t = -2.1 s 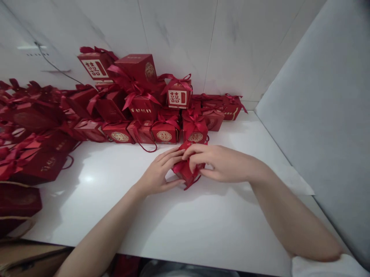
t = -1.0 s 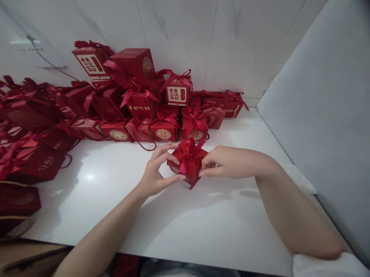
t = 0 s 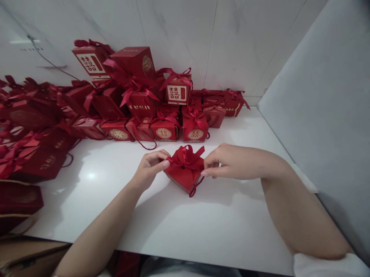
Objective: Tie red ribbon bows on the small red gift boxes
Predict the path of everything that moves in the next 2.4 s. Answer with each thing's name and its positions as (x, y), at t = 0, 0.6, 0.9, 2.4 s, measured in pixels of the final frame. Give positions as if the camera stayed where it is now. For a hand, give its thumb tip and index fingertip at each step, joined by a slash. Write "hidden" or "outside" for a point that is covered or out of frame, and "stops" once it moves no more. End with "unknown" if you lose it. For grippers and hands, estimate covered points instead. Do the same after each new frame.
small red gift box with ribbon bow: (185, 170) (184, 173) (184, 174) (182, 185)
left hand: (170, 163)/(169, 164) (167, 162)/(167, 161) (167, 165)/(169, 160) (180, 184)/(183, 180)
right hand: (204, 173)/(217, 180) (204, 172)/(217, 179) (205, 172)/(218, 179) (198, 180)/(192, 170)

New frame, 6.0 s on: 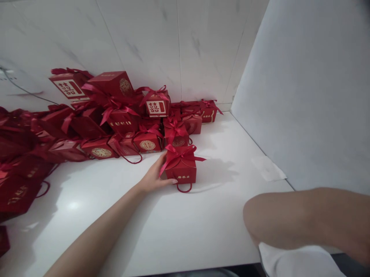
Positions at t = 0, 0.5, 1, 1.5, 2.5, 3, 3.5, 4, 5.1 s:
small red gift box with ribbon bow: (182, 166) (182, 166) (181, 166) (182, 166) (176, 160) (175, 159) (167, 158) (174, 156) (172, 168)
white tissue: (268, 168) (268, 168) (258, 154) (266, 165) (288, 192) (272, 163) (260, 166) stops
left hand: (177, 181)/(172, 151) (178, 180)/(172, 150) (177, 179)/(171, 151) (177, 180)/(171, 149) (173, 168)/(163, 146) (172, 167)/(166, 149) (155, 159)/(159, 148) (161, 164)/(164, 146) unknown

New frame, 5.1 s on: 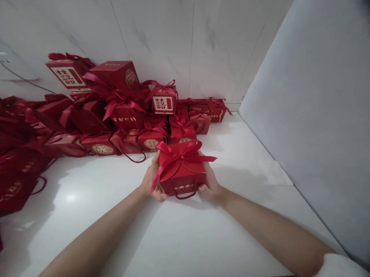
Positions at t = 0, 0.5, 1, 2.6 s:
small red gift box with ribbon bow: (182, 171) (183, 170) (185, 169) (171, 157)

